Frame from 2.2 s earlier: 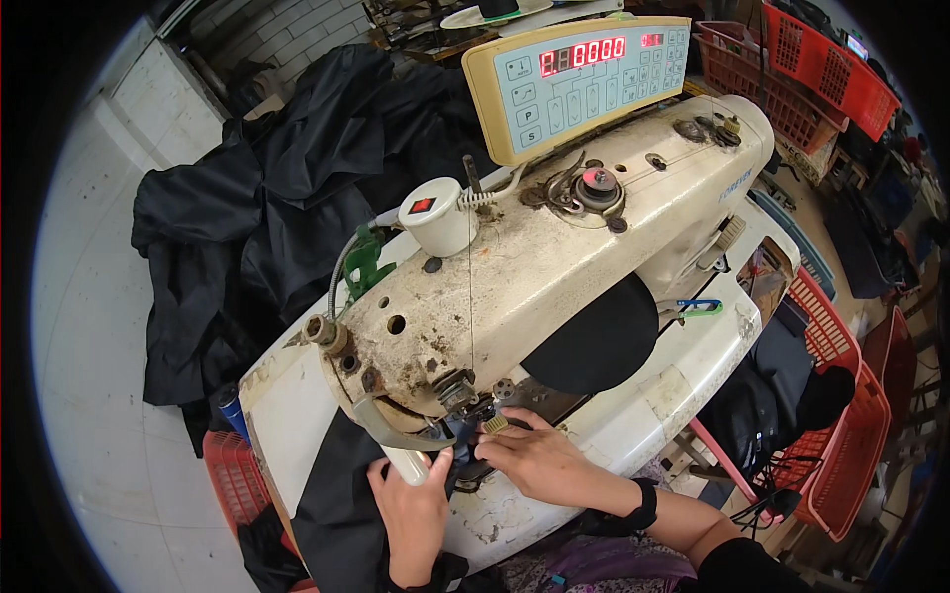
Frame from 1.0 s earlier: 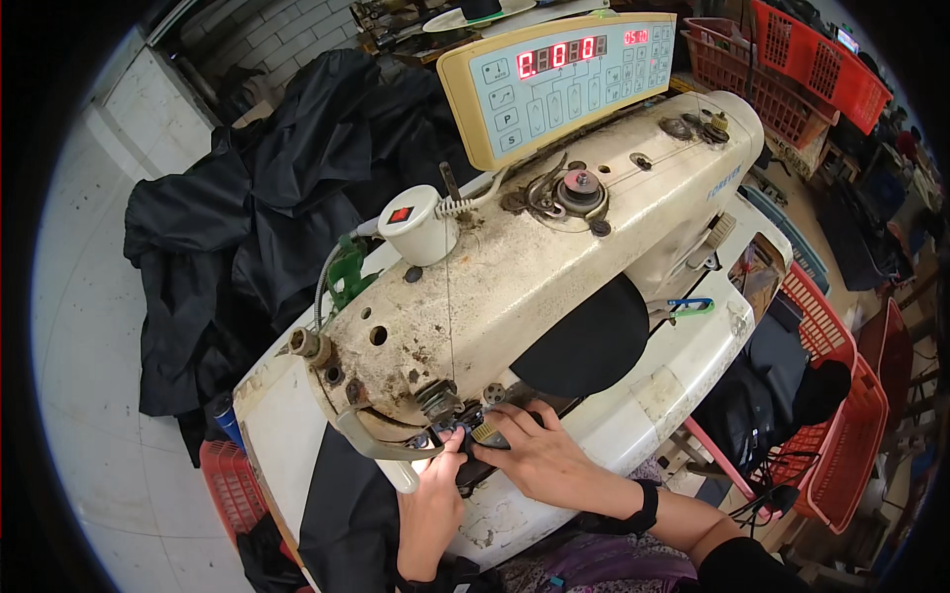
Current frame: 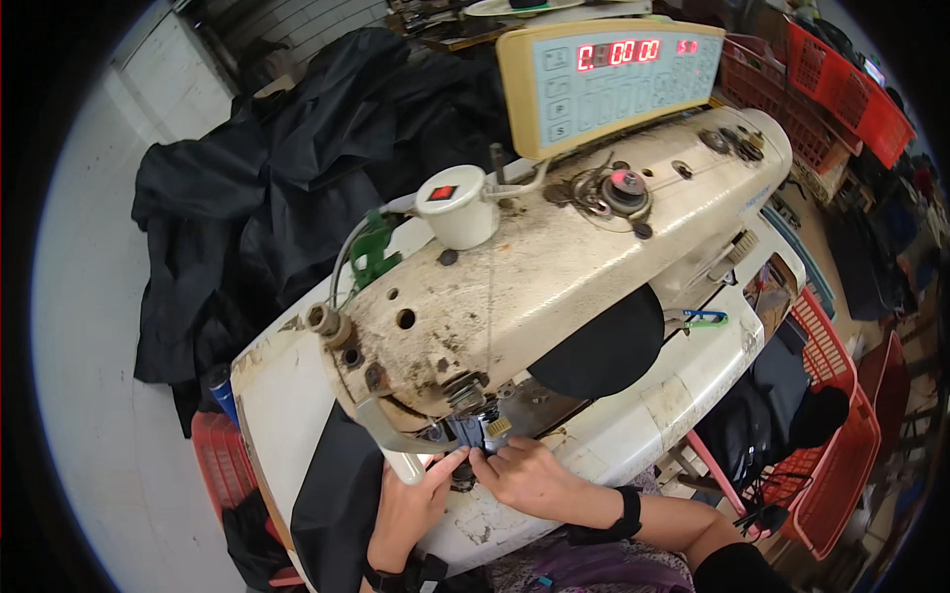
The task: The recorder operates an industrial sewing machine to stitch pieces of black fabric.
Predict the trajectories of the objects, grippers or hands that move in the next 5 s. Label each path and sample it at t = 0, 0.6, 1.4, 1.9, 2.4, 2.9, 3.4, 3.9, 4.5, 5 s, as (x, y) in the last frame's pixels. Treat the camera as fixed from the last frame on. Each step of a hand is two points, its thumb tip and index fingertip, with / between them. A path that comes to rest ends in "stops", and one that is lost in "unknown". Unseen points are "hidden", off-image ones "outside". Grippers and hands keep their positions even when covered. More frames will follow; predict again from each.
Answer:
black fabric sleeve: (338, 504) (367, 508) (370, 474) (332, 505) (376, 533) (383, 494) hidden hidden hidden hidden
left hand: (450, 474)/(458, 449) (475, 463)/(470, 442) (453, 434)/(453, 417) (380, 457)/(373, 465) (378, 500)/(363, 497) (320, 556)/(319, 523) (269, 479)/(235, 424) outside (429, 585)/(416, 585) outside
right hand: (499, 477)/(478, 453) (502, 463)/(482, 436) (497, 455)/(489, 442) (484, 464)/(467, 440) (461, 473)/(464, 475) (453, 473)/(440, 438) (480, 522)/(451, 510) unknown

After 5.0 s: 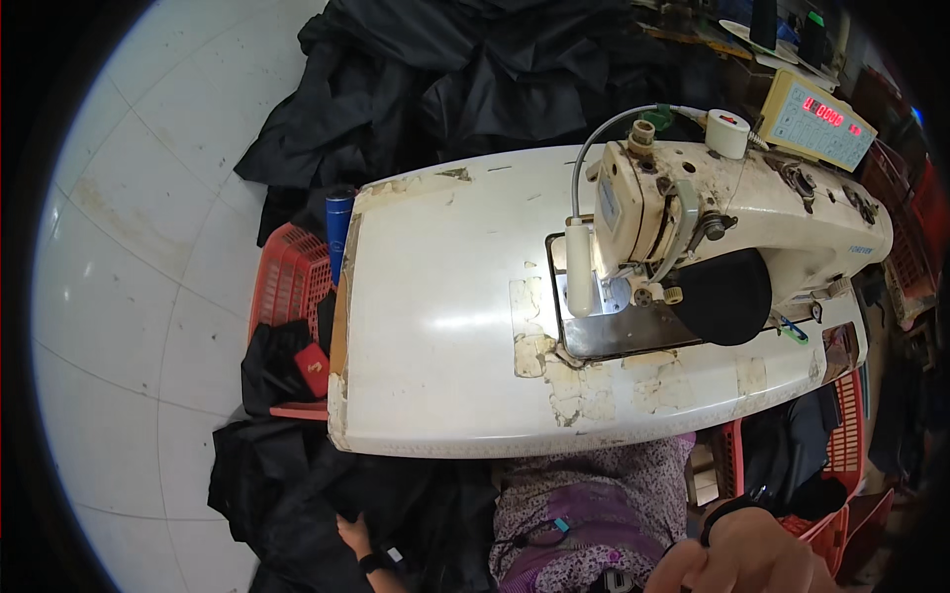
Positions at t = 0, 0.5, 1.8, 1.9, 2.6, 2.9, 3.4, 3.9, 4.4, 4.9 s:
black fabric sleeve: (349, 501) (354, 534) (436, 343) (443, 346) (434, 410) (457, 413) (453, 373) (438, 385) (468, 355) (473, 309)
left hand: (364, 511)/(337, 508) (298, 504)/(286, 493) (480, 416)/(488, 395) (454, 408)/(465, 388) (399, 440)/(418, 406) (443, 470)/(464, 438) (568, 315)/(560, 297) (501, 371)/(505, 359) (561, 387)/(558, 327) (610, 329)/(601, 278)

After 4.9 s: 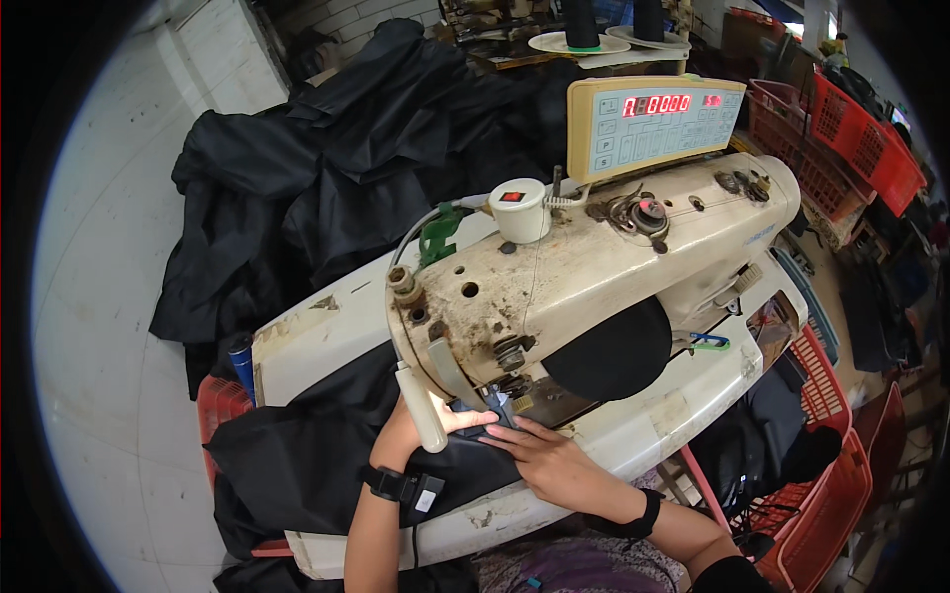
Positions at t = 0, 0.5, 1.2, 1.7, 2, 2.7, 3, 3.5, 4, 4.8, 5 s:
black fabric sleeve: (356, 452) (369, 474) (370, 475) (365, 475) (367, 478) (361, 470) (361, 470) (366, 481) (377, 480) stops
oval black fabric piece: (615, 351) (604, 345) (605, 343) (602, 344) (603, 346) (620, 335) (686, 343) (694, 424) hidden hidden hidden
left hand: (494, 422)/(473, 373) (515, 495)/(473, 424) (513, 489)/(477, 427) (510, 485)/(477, 425) (511, 486)/(477, 426) (588, 441)/(586, 393) (596, 431)/(569, 381) (479, 486)/(438, 442) (443, 556)/(450, 539) (460, 465)/(491, 420) (482, 464)/(487, 424)
right hand: (526, 476)/(526, 473) (593, 371)/(606, 351) (597, 363)/(599, 353) (629, 344)/(627, 333) (639, 342)/(643, 330) (620, 365)/(619, 351) (719, 353)/(713, 354) (682, 477)/(694, 469) (435, 502)/(436, 481) (525, 506)/(505, 493) (529, 509)/(509, 501)

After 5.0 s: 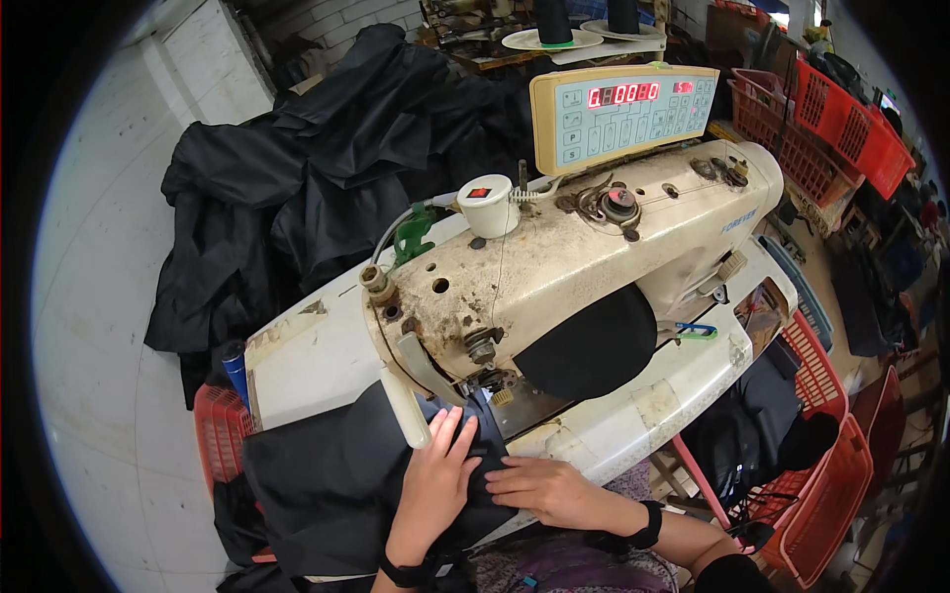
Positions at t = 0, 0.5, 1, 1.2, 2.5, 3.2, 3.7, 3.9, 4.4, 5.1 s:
black fabric sleeve: (364, 482) (356, 476) (354, 473) (356, 472) (354, 459) (352, 453) (355, 458) (354, 458) (336, 446) (341, 460)
left hand: (470, 462)/(473, 422) (475, 448)/(458, 406) (480, 434)/(453, 397) (481, 431)/(454, 394) (457, 440)/(465, 420) (453, 449)/(474, 411) (440, 450)/(455, 434) (451, 446)/(463, 431) (463, 425)/(455, 425) (425, 445)/(447, 422)
right hand: (520, 506)/(499, 498) (510, 496)/(491, 487) (504, 486)/(488, 476) (507, 482)/(487, 471) (508, 516)/(509, 509) (495, 517)/(517, 502) (523, 532)/(518, 527) (517, 521)/(512, 517) (497, 490)/(491, 483) (492, 511)/(494, 499)

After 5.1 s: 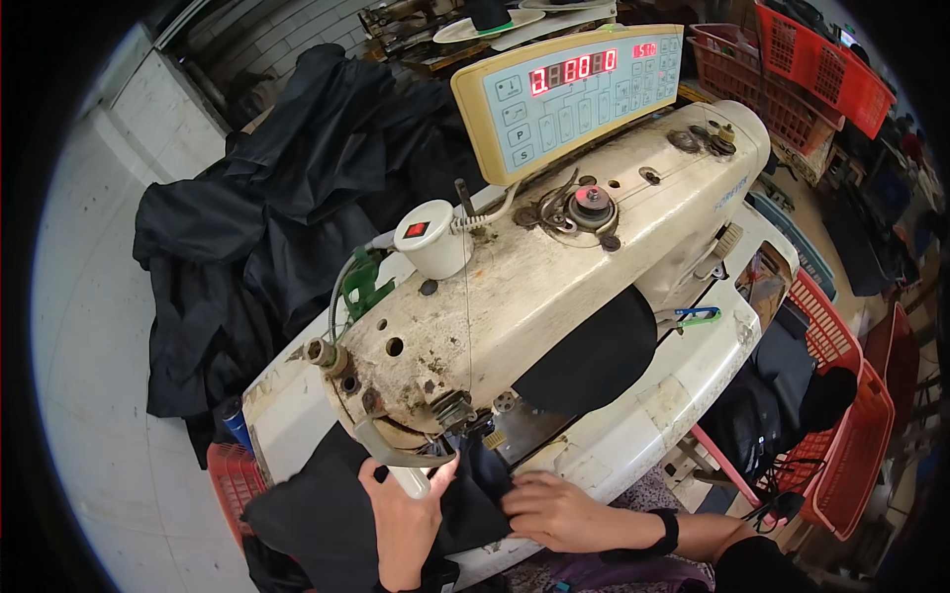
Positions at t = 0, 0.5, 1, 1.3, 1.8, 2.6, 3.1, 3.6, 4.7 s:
black fabric sleeve: (349, 511) (360, 516) (355, 516) (358, 518) (361, 525) (374, 526) (361, 519) (363, 520) (372, 530)
left hand: (431, 480)/(449, 455) (466, 464)/(470, 452) (451, 463)/(460, 440) (463, 464)/(470, 451) (431, 473)/(446, 446) (459, 475)/(470, 462) (464, 464)/(469, 442) (465, 474)/(474, 455) (479, 493)/(469, 489)
right hand: (512, 533)/(511, 522) (513, 527)/(516, 520) (507, 513)/(507, 503) (510, 515)/(510, 504) (522, 524)/(518, 513) (528, 517)/(521, 509) (503, 502)/(495, 491) (511, 517)/(503, 505) (536, 519)/(519, 511)

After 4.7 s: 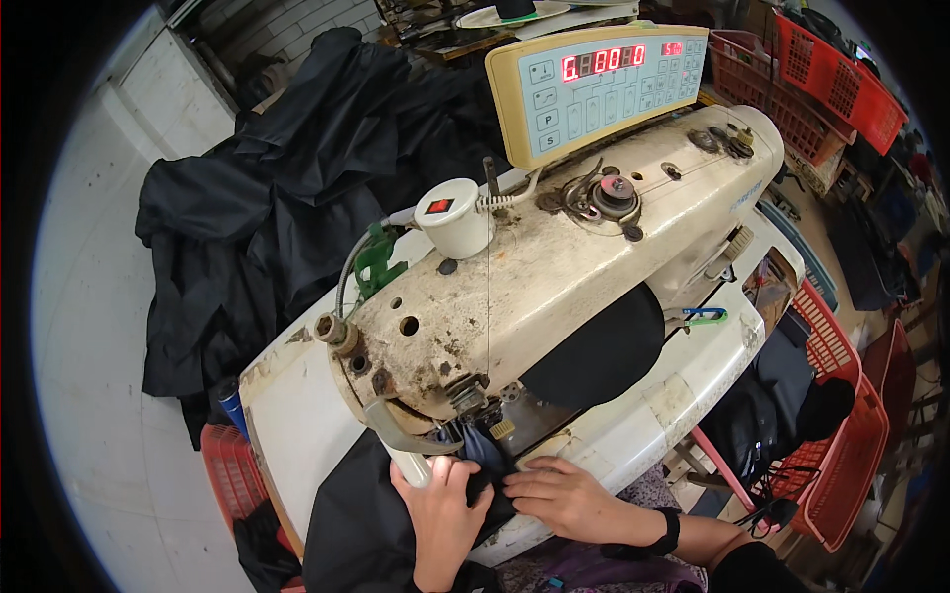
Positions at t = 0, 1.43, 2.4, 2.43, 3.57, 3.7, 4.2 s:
black fabric sleeve: (368, 519) (354, 504) (354, 504) (355, 504) (354, 501) (352, 500) (337, 491)
left hand: (479, 485)/(469, 480) (471, 477)/(463, 460) (482, 471)/(478, 434) (482, 470)/(477, 439) (482, 461)/(476, 444) (481, 459)/(475, 439) (427, 463)/(427, 452)
right hand: (535, 513)/(518, 505) (504, 493)/(499, 482) (505, 493)/(497, 477) (504, 493)/(496, 477) (503, 491)/(496, 472) (501, 485)/(494, 465) (498, 473)/(487, 455)

